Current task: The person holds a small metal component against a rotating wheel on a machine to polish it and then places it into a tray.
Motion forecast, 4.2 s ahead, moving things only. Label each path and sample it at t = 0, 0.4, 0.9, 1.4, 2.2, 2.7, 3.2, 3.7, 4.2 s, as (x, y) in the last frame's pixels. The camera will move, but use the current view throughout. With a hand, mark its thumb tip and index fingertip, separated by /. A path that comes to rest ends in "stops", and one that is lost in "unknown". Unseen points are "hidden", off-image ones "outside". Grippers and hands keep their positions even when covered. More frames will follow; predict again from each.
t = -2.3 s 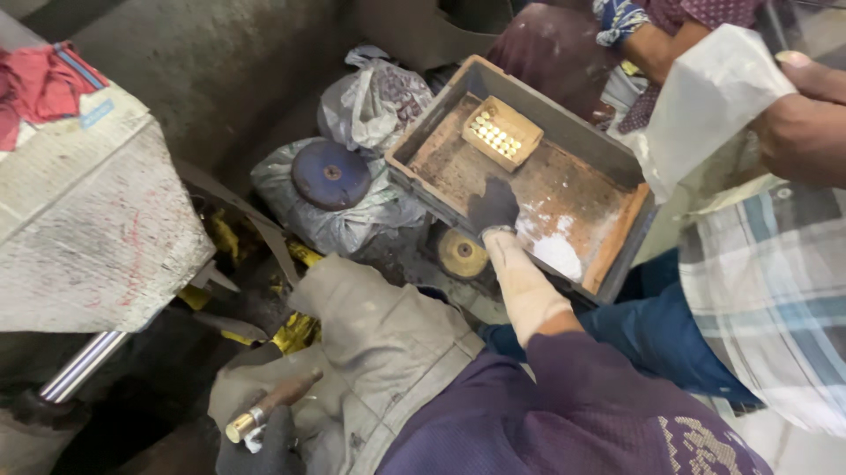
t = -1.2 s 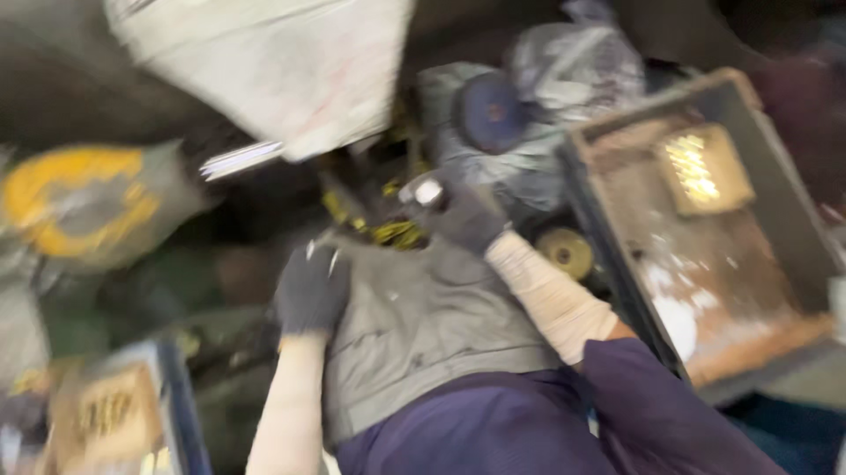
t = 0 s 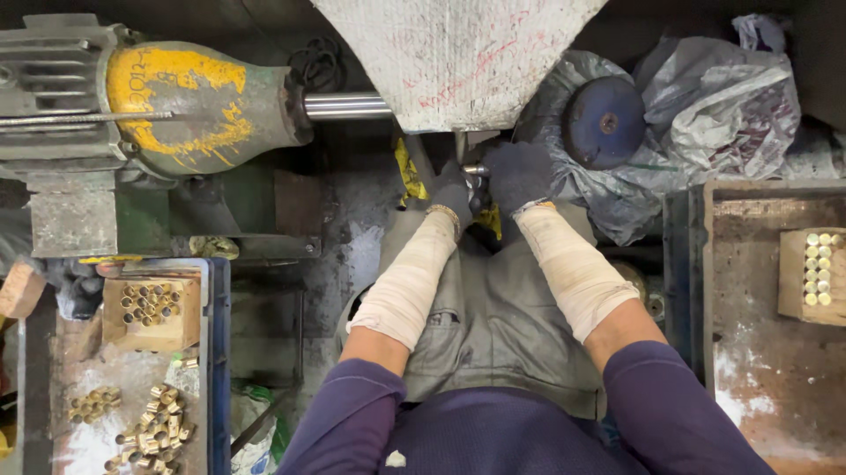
wooden holder tipped with a brass cap: (477, 170) (477, 170) (498, 167) (506, 214) (510, 246) (512, 238) (529, 225) (516, 195) (489, 175)
small dirty white rag: hidden hidden (454, 194) (477, 202) (450, 218) (468, 272) (356, 212) (415, 197) (472, 183)
left hand: (460, 162)/(475, 172) (472, 178)/(470, 176) (445, 168)/(464, 173) (461, 229)/(461, 194) (454, 215)/(443, 202) (445, 256)/(486, 226) (388, 204)/(386, 190) (421, 179)/(426, 185) (460, 150)/(482, 166)
right hand: (494, 169)/(495, 170) (494, 165)/(491, 165) (481, 194)/(478, 171) (481, 221)/(492, 199) (474, 263)/(478, 228) (475, 264)/(481, 234) (495, 241)/(505, 209) (507, 203)/(507, 187) (499, 173)/(496, 169)

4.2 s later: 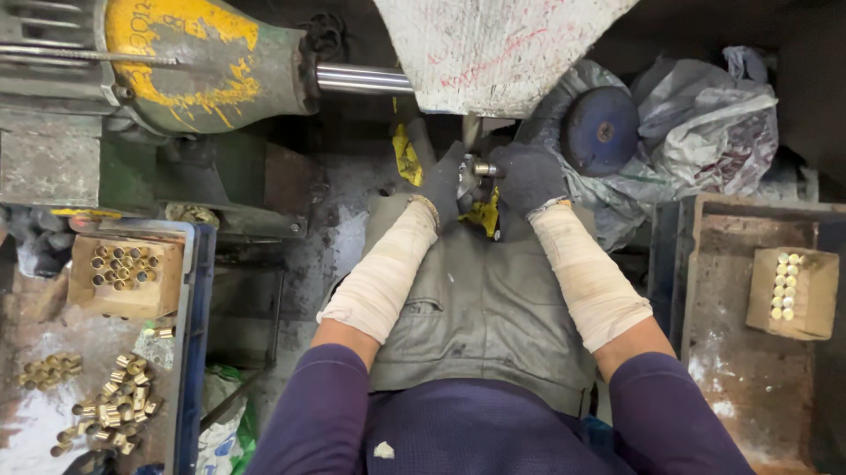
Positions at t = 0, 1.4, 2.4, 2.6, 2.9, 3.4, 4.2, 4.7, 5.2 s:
wooden holder tipped with a brass cap: (485, 169) (475, 166) (477, 170) (472, 176) (457, 177) (461, 177) (461, 179) (442, 177) (468, 160)
left hand: (458, 143)/(478, 161) (464, 173)/(456, 166) (448, 145)/(474, 164) (443, 155)/(466, 164) (434, 158)/(467, 164) (434, 156)/(451, 174) (427, 160)/(449, 178) (455, 201)/(453, 182) (438, 147)/(458, 157)
right hand: (495, 168)/(493, 163) (488, 164)/(489, 164) (492, 169)/(490, 167) (493, 171)/(493, 174) (489, 175)/(487, 176) (491, 173)/(490, 174) (497, 175)/(495, 175) (476, 174)/(475, 176) (486, 153)/(487, 155)

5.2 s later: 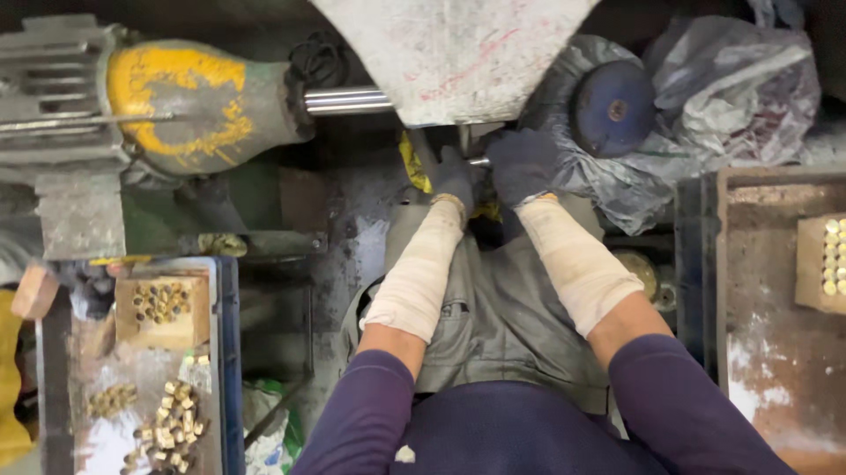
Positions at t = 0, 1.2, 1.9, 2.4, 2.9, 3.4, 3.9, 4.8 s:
wooden holder tipped with a brass cap: (480, 161) (476, 166) (477, 164) (478, 167) (475, 178) (480, 166) stops
left hand: (450, 150)/(472, 157) (484, 166)/(449, 164) (487, 165)/(455, 159) (491, 165)/(457, 164) (489, 174)/(456, 171) (488, 166)/(455, 163) stops
right hand: (495, 154)/(497, 156) (478, 171)/(485, 167) (455, 184)/(461, 174) (481, 175)/(488, 165) (472, 193)/(480, 184) (479, 170)/(487, 169) (482, 173)/(489, 168) (472, 165)/(483, 162)

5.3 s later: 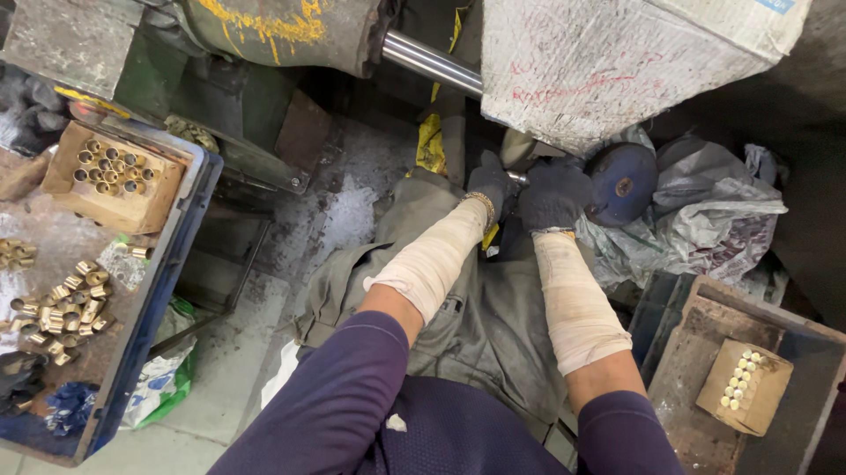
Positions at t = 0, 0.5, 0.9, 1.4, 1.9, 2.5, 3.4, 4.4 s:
left hand: (525, 182)/(496, 168) (526, 183)/(498, 169) (526, 182)/(505, 169) (525, 186)/(496, 163) (525, 186)/(501, 171) (514, 186)/(487, 167) (477, 148)/(497, 166) (479, 153)/(503, 165)

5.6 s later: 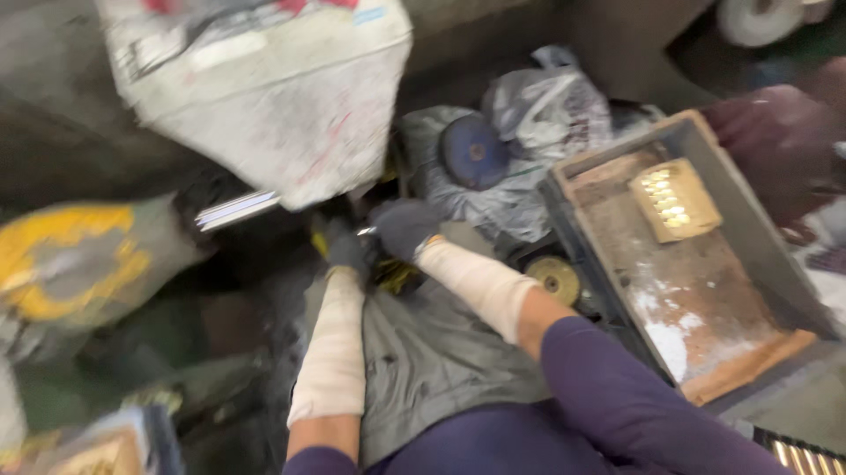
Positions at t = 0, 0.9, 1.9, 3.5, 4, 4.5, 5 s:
wooden holder tipped with a brass cap: (366, 231) (370, 398) (373, 239) (350, 260) stops
left hand: (350, 216)/(352, 219) (373, 305)/(390, 317) (374, 239)/(373, 242) (341, 239)/(376, 233) (323, 244)/(356, 253) (330, 249)/(351, 259) (328, 248)/(356, 249)
right hand: (381, 226)/(381, 224) (352, 419)/(342, 427) (379, 251)/(385, 239) (364, 245)/(369, 244) stops

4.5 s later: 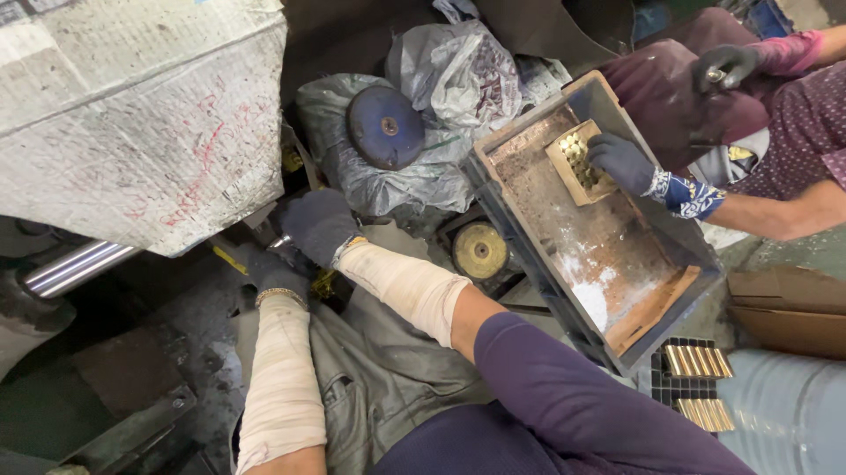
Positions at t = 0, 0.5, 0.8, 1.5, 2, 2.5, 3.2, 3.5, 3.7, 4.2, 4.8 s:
wooden holder tipped with a brass cap: (280, 243) (280, 243) (280, 242) (285, 240) (290, 236) (301, 223) (303, 220) (307, 219) (301, 225) (303, 217) (296, 225)
left hand: (249, 238)/(276, 245) (247, 236)/(279, 233) (244, 239)/(275, 218) (250, 238)/(279, 223) (298, 223)/(261, 237) (309, 218)/(272, 225) (308, 213)/(270, 222) (314, 213)/(279, 220) (309, 217)/(269, 226) (314, 207)/(279, 217) (303, 219)/(274, 224)
right hand: (296, 226)/(297, 225) (290, 227)/(295, 226) (293, 229)/(296, 228) (291, 225)/(295, 224) (295, 224)/(302, 223) (292, 226)/(302, 218) (308, 228)/(311, 219) (312, 229)/(315, 218) (309, 239)/(317, 226) (318, 224)/(326, 213) (303, 226)/(310, 222)

